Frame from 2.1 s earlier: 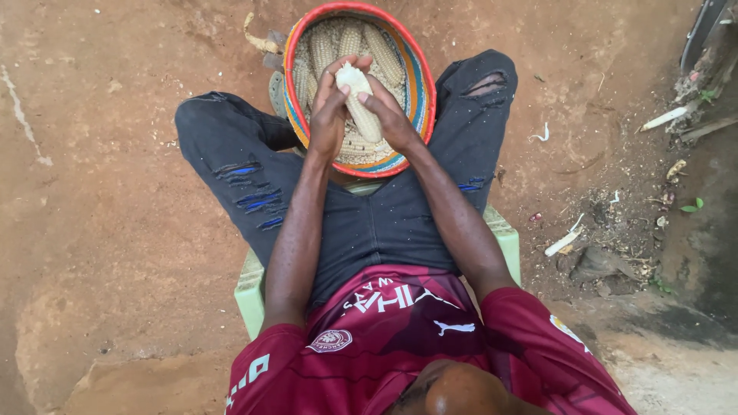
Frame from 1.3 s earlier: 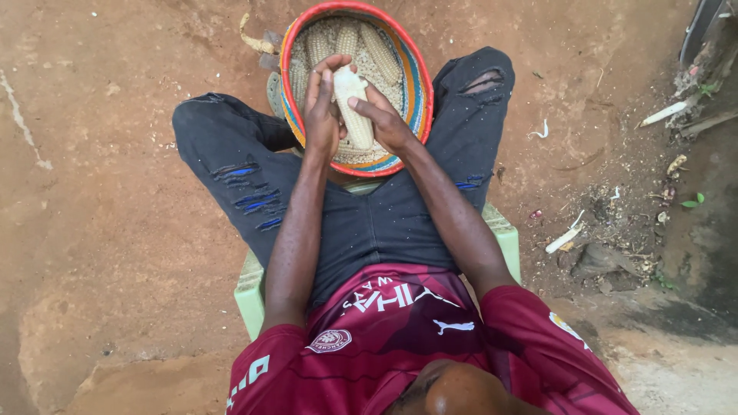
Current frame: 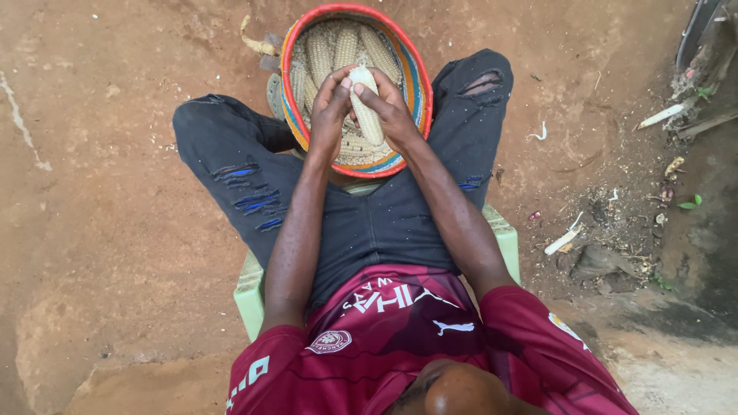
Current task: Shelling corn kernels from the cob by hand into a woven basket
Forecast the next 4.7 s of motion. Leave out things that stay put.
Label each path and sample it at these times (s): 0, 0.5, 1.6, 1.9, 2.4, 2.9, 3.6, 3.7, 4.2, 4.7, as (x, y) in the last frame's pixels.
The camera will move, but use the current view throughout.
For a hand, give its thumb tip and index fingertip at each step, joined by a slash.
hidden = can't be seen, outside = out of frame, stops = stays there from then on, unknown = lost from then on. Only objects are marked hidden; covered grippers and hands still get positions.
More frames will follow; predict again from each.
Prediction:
white corn cob: (366, 106) (366, 104) (359, 110) (371, 108) (364, 100) (357, 115) (343, 110) (344, 113) (346, 106) (336, 107)
left hand: (349, 82)/(356, 69) (345, 81)/(354, 69) (344, 81)/(354, 69) (353, 82)/(359, 70) (362, 86)/(371, 72) (365, 98)/(362, 86) (349, 93)/(348, 78) (354, 92)/(350, 80) (347, 94)/(343, 63) (333, 81)/(331, 69)
right hand: (356, 87)/(351, 75) (357, 89)/(351, 77) (358, 97)/(348, 75) (356, 85)/(356, 80) (366, 74)/(356, 54) (368, 74)/(349, 64) (374, 70)/(362, 74) (373, 71)/(361, 74) (373, 73)/(362, 75) (366, 78)/(360, 82)

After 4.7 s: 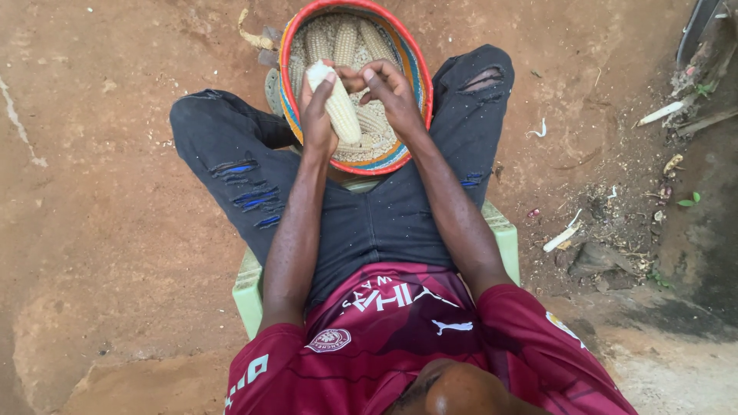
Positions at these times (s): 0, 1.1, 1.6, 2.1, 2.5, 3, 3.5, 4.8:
white corn cob: (336, 103) (364, 108) (355, 108) (363, 105) (359, 107) (361, 103) (369, 100) (350, 106)
left hand: (333, 75)/(331, 64) (342, 74)/(356, 64) (340, 73)/(354, 64) (341, 72)/(356, 65) (341, 70)/(356, 66) (340, 71)/(354, 65) (346, 74)/(358, 61) (360, 79)/(364, 73)
right hand: (366, 72)/(360, 76) (346, 99)/(342, 74) (346, 102)/(340, 69) (348, 92)/(348, 68) (345, 97)/(339, 67) (346, 93)/(346, 67) (356, 81)/(351, 71) (384, 59)/(364, 65)

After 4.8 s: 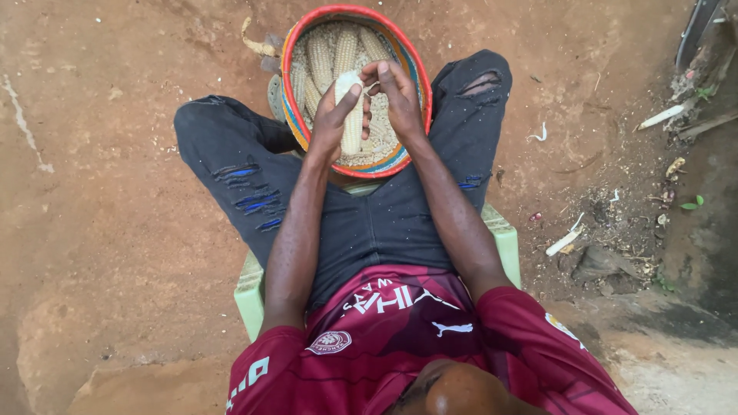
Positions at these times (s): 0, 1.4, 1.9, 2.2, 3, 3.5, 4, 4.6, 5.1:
white corn cob: (349, 112) (347, 111) (340, 106) (337, 102) (359, 99) (364, 100) (365, 104) (375, 89) (348, 96)
left hand: (359, 85)/(363, 80) (360, 92)/(355, 75) (337, 82)/(337, 68) (330, 81)/(329, 65) (337, 79)/(347, 56) (349, 81)/(354, 57) (345, 80)/(360, 63) (367, 92)/(363, 66) (356, 91)/(356, 71)
right hand: (382, 66)/(364, 72) (385, 65)/(366, 72) (357, 86)/(353, 93) (345, 100)/(348, 102) (361, 97)/(343, 76) (359, 97)/(349, 72) (354, 98)/(350, 70) (371, 75)/(364, 62) (382, 68)/(360, 63)

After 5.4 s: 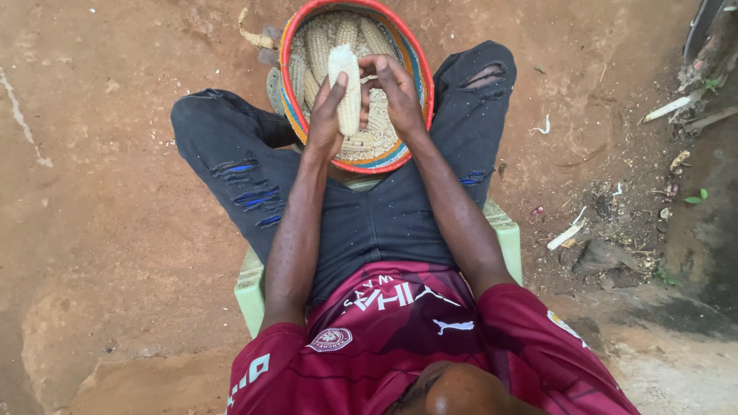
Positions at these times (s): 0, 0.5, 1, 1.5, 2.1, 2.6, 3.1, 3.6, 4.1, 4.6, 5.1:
white corn cob: (345, 90) (340, 96) (344, 94) (363, 99) (370, 94) (366, 89) (366, 94) (360, 102) (369, 82) (352, 89) (353, 89)
left hand: (344, 75)/(357, 71) (353, 81)/(356, 82) (324, 72)/(353, 58) (341, 75)/(353, 55) (341, 74)/(352, 58) (342, 73)/(350, 57) (343, 74)/(351, 59) (340, 71)/(352, 66) (365, 84)/(375, 74) (356, 86)/(362, 67) (353, 90)/(360, 62)
right hand: (379, 61)/(358, 64) (377, 63)/(356, 69) (343, 98)/(336, 73) (355, 95)/(347, 74) (359, 92)/(352, 63) (368, 82)/(355, 59) (352, 99)/(352, 62) (348, 104)/(341, 66) (366, 73)/(365, 42) (369, 72)/(361, 52) (377, 65)/(364, 52)

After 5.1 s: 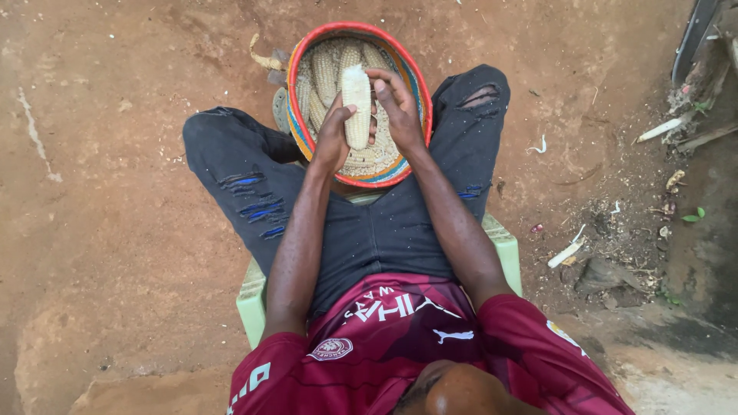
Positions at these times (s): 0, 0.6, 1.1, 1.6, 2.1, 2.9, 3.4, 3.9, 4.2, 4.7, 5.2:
white corn cob: (356, 107) (357, 109) (353, 112) (354, 112) (348, 111) (368, 109) stops
left hand: (356, 108)/(362, 83) (348, 95)/(368, 93) (362, 99)/(367, 89) (369, 110)/(368, 87) (342, 91)/(356, 80) (334, 90)/(355, 82) (338, 91)/(354, 80) stops
right hand: (379, 85)/(367, 73) (380, 82)/(369, 74) (379, 82)/(367, 75) (379, 82)/(366, 78) (375, 86)/(364, 79) (356, 107)/(353, 85) (365, 103)/(355, 84) (373, 93)/(359, 83) (360, 103)/(354, 86) (361, 111)/(352, 89) (364, 110)/(357, 89)

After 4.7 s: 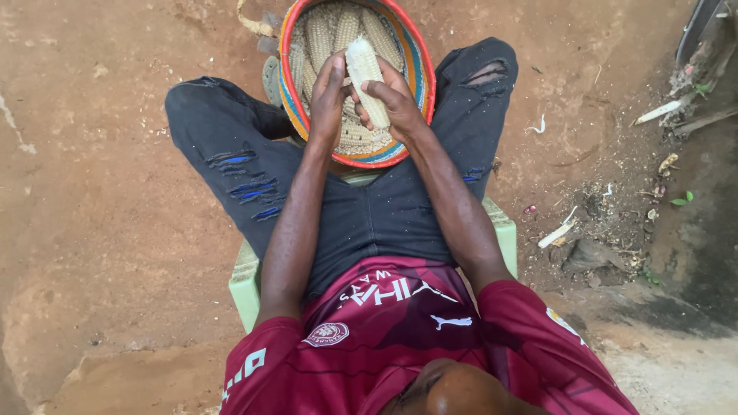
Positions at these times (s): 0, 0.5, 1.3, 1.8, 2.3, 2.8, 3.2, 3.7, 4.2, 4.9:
white corn cob: (368, 83) (367, 79) (364, 79) (363, 79) (363, 89) (354, 88) (369, 73) (368, 71) (345, 77) (353, 80)
left hand: (340, 62)/(356, 48) (339, 65)/(350, 48) (348, 68)/(351, 45) (347, 66)/(352, 46) (344, 64)/(347, 61) (347, 62)/(349, 60) (373, 79)/(370, 54) (374, 83)/(371, 51) (364, 72)/(353, 60) (365, 72)/(361, 55)
right hand: (360, 85)/(350, 61) (362, 84)/(355, 60) (367, 77)/(351, 59) (359, 88)/(349, 61) (352, 95)/(349, 68) (352, 86)/(345, 65) (381, 65)/(365, 69) (383, 63)/(373, 50) (380, 49)/(369, 45) (380, 56)/(365, 54)

